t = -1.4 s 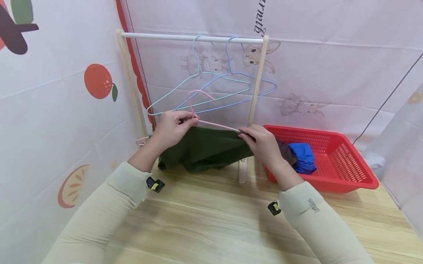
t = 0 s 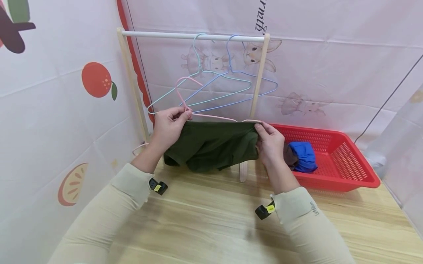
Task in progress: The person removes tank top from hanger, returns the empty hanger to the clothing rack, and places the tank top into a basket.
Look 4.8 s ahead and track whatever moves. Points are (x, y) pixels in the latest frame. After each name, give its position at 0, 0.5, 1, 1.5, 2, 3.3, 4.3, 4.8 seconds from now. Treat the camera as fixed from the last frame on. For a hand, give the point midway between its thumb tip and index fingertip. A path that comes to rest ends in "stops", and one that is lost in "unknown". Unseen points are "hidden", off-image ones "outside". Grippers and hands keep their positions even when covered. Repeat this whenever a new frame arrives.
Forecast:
dark green tank top: (211, 144) (213, 145) (213, 145) (211, 147) (209, 150) (205, 153) (204, 157) (205, 163)
pink wire hanger: (190, 119) (192, 120) (199, 120) (203, 119) (209, 118) (217, 116) (216, 116) (214, 110)
left hand: (189, 111) (190, 113) (196, 113) (198, 110) (203, 108) (209, 105) (206, 103) (205, 97)
right hand: (253, 122) (253, 123) (247, 124) (236, 128) (223, 135) (208, 145) (213, 145) (210, 150)

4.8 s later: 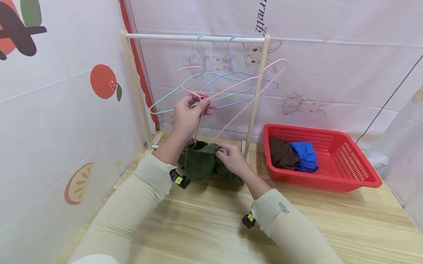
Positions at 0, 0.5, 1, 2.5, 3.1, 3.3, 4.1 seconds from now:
pink wire hanger: (215, 110) (210, 104) (196, 96) (127, 88) (147, 81) (152, 80) (160, 83)
left hand: (206, 98) (201, 90) (185, 79) (118, 68) (145, 60) (148, 56) (160, 60)
right hand: (211, 150) (210, 156) (211, 159) (213, 159) (214, 158) stops

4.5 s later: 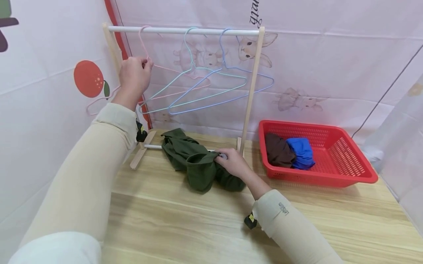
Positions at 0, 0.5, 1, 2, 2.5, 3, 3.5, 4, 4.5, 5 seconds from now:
dark green tank top: hidden (203, 161) (205, 159) (213, 157) (214, 152) (219, 147) (213, 143) (223, 136) (225, 138) (218, 141)

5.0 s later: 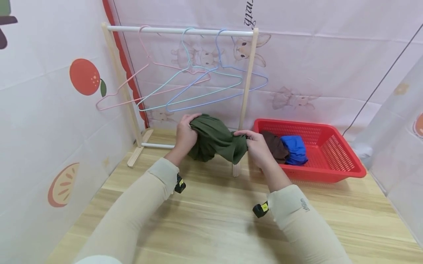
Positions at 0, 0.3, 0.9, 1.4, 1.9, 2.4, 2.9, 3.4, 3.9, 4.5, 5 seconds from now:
dark green tank top: (215, 138) (214, 138) (216, 146) (217, 143) (221, 140) stops
left hand: (195, 120) (192, 120) (197, 123) (204, 120) (219, 119) (216, 118) (218, 119) (221, 121) (209, 117) (208, 121) (219, 118)
right hand: (236, 136) (241, 137) (236, 132) (218, 139) (213, 138) (210, 141) (210, 142) (213, 139) (217, 137) (222, 135) (220, 139)

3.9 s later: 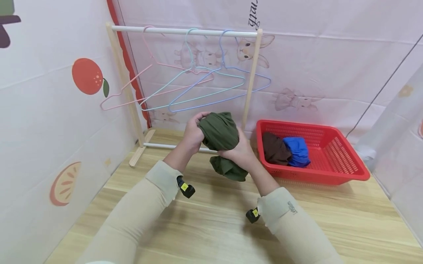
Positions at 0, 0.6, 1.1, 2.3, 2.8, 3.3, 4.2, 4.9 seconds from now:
dark green tank top: (222, 141) (224, 141) (223, 142) (229, 145) (230, 144) (232, 144) (232, 143) (225, 135)
left hand: (212, 118) (211, 121) (222, 119) (225, 129) (227, 124) (229, 133) (234, 132) (225, 126)
right hand: (220, 137) (225, 136) (222, 140) (231, 129) (234, 127) (238, 127) (237, 127) (233, 125)

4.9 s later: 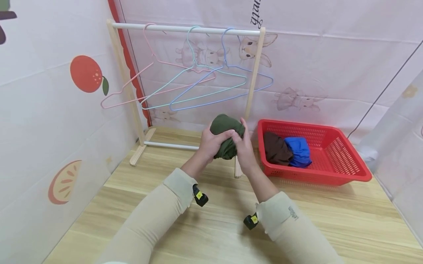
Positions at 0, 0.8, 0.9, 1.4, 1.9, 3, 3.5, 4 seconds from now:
dark green tank top: (227, 135) (235, 134) (236, 134) (246, 136) (272, 137) (331, 143) (325, 148) (319, 151)
left hand: (227, 125) (222, 122) (223, 122) (233, 123) (254, 126) (287, 161) stops
right hand: (234, 124) (234, 127) (235, 127) (243, 127) (270, 124) (329, 130) (323, 137) (318, 139)

